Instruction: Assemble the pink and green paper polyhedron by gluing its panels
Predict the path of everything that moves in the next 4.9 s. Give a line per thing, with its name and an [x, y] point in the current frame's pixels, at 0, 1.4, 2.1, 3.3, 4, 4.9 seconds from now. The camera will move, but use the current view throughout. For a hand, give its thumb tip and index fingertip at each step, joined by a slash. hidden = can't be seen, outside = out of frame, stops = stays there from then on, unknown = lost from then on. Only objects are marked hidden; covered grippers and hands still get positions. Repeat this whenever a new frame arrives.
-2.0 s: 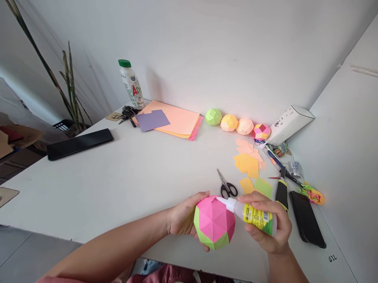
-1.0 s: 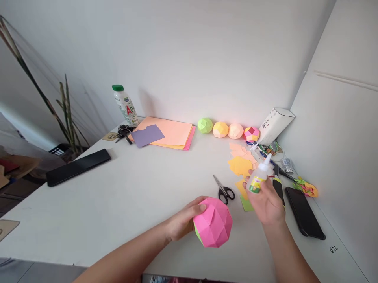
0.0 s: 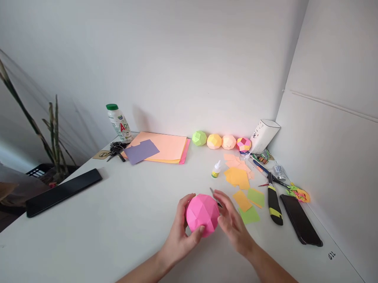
pink and green paper polyhedron: [203, 215] [211, 224] [213, 235] [205, 219] [207, 221] [215, 229]
thin red and white brush: [265, 185] [265, 185] [265, 185] [265, 185] [272, 181] [236, 216]
left hand: [204, 222]/[195, 197] [211, 228]/[205, 206] [211, 242]/[209, 208] [211, 226]/[198, 203] [213, 231]/[203, 204] [218, 249]/[205, 205]
right hand: [219, 215]/[216, 195] [215, 238]/[215, 202] [222, 207]/[211, 211] [246, 195]/[239, 194] [267, 177]/[263, 173] [227, 210]/[217, 201]

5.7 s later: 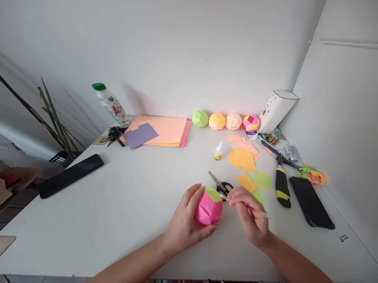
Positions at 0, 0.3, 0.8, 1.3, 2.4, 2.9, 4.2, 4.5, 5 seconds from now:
pink and green paper polyhedron: [207, 207] [205, 203] [204, 202] [203, 202] [205, 206] [208, 207] [210, 215] stops
thin red and white brush: [249, 208] [238, 228] [236, 228] [235, 232] [239, 226] [228, 208] [224, 207] [224, 207] [224, 198]
left hand: [214, 225]/[206, 187] [212, 217]/[202, 184] [211, 214]/[203, 188] [209, 211]/[204, 194] [217, 222]/[203, 188] [220, 228]/[204, 187] [207, 221]/[209, 200] [206, 219]/[209, 200] [208, 220]/[214, 198]
right hand: [239, 201]/[230, 206] [227, 223]/[218, 227] [226, 223]/[218, 226] [222, 223]/[216, 224] [230, 224]/[220, 225] [212, 218]/[212, 195] [213, 221]/[211, 198] [214, 221]/[211, 198] [218, 219]/[213, 197]

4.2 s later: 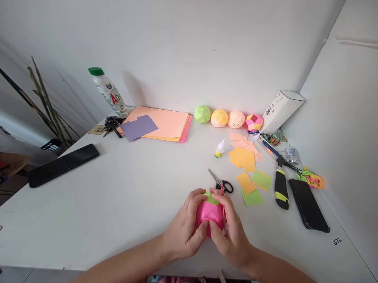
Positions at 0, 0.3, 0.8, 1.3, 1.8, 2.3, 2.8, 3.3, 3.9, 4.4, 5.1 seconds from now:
pink and green paper polyhedron: [209, 214] [209, 214] [211, 215] [213, 215] [215, 213] [217, 206] [215, 210] [215, 209] [218, 205] [217, 206] [217, 212]
thin red and white brush: [224, 206] [224, 206] [224, 197] [226, 195] [228, 194] [235, 185] [231, 187] stops
left hand: [206, 220]/[209, 198] [205, 218]/[208, 199] [207, 218]/[214, 197] [213, 233]/[217, 194] [214, 237]/[211, 189] [213, 225]/[207, 184] [211, 205]/[210, 186] [214, 210]/[215, 189] [205, 213]/[220, 190] unknown
right hand: [212, 220]/[211, 197] [213, 220]/[211, 197] [217, 218]/[214, 196] [218, 220]/[214, 196] [219, 215]/[217, 192] [226, 197]/[224, 185] [222, 203]/[220, 187] [222, 206]/[219, 189] [223, 204]/[219, 189] [221, 206]/[218, 190] [225, 205]/[219, 190]

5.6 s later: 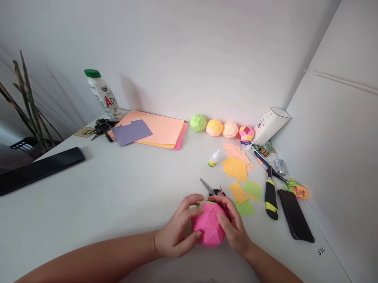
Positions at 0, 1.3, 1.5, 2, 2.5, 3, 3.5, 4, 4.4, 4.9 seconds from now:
left hand: [199, 231]/[206, 213] [206, 249]/[213, 226] [206, 247]/[215, 226] [203, 244]/[216, 231] [203, 244]/[216, 230] [205, 244]/[212, 218] [204, 245]/[210, 216] stops
right hand: [218, 211]/[213, 199] [215, 219]/[211, 200] [214, 219]/[211, 199] [214, 225]/[212, 202] [214, 224]/[212, 201] [221, 210]/[212, 198] stops

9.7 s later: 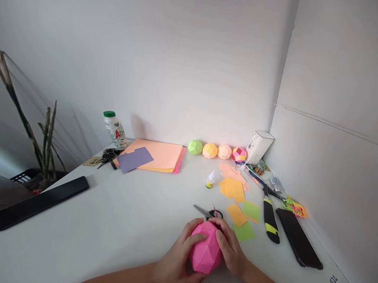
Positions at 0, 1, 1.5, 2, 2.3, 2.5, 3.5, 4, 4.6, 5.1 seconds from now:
left hand: [202, 276]/[208, 237] [201, 275]/[207, 242] stops

